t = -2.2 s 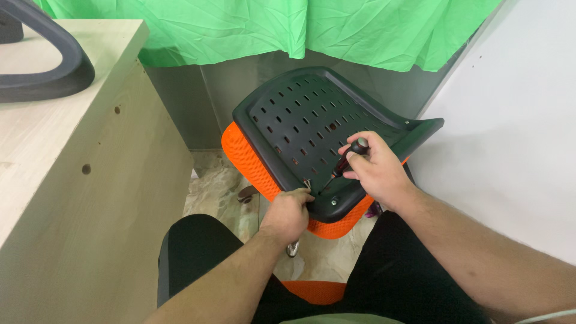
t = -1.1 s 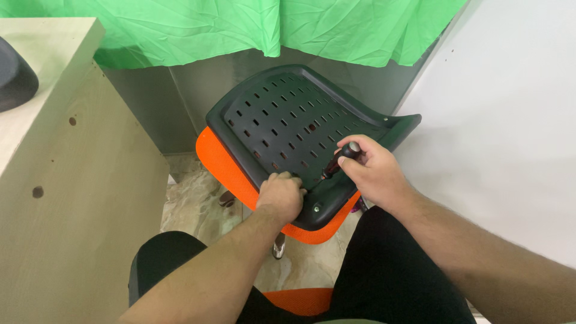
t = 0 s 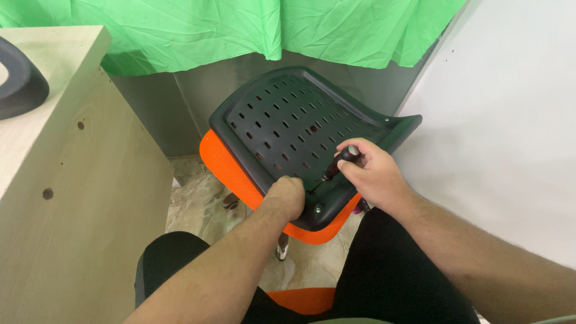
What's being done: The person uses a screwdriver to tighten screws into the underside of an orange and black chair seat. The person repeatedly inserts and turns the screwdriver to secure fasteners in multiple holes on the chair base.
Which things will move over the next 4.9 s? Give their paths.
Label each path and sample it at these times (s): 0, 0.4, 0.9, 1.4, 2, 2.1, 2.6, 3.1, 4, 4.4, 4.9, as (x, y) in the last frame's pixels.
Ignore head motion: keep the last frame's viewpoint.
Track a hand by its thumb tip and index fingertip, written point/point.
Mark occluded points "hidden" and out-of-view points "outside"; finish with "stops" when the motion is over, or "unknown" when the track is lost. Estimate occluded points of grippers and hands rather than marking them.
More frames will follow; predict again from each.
black and red screwdriver: (335, 167) (332, 167) (333, 148) (336, 155) (334, 164) (334, 166) (332, 161) (327, 162) (318, 165) stops
left hand: (291, 204)/(294, 195) (293, 203)/(296, 196) (326, 161)/(330, 157) (312, 186)/(315, 177) (299, 207)/(302, 200) (296, 207)/(299, 202) (293, 210)/(294, 208) (294, 209)/(293, 208) (299, 205)/(299, 203) (301, 208)/(295, 203) (298, 208)/(302, 203)
right hand: (340, 163)/(336, 151) (338, 164)/(336, 151) (327, 164)/(330, 140) (332, 172)/(335, 146) (333, 178)/(328, 156) (333, 177)/(327, 159) (330, 172)/(326, 152) (327, 171)/(327, 150) (319, 152)/(323, 143) (318, 156)/(323, 147) (314, 159)/(321, 147)

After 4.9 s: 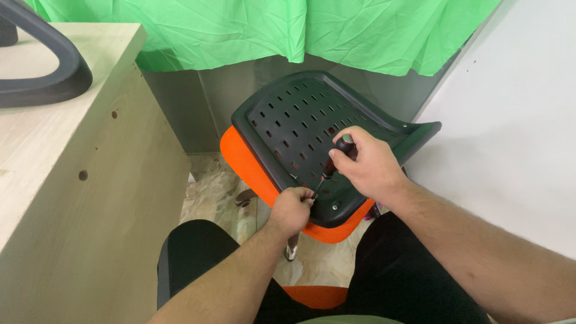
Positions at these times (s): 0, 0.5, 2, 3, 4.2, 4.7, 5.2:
black and red screwdriver: (332, 162) (326, 161) (317, 153) (319, 154) stops
left hand: (311, 201)/(315, 198) (312, 202)/(315, 199) (324, 164)/(319, 158) (333, 161)/(319, 148) (331, 163)/(309, 139) (330, 159)/(310, 135) (327, 158)/(312, 135)
right hand: (331, 153)/(338, 142) (329, 157)/(322, 133) (322, 141)/(309, 130) (324, 134)/(319, 133) (325, 136)/(323, 134) (335, 135)/(324, 137) (335, 138)/(323, 134)

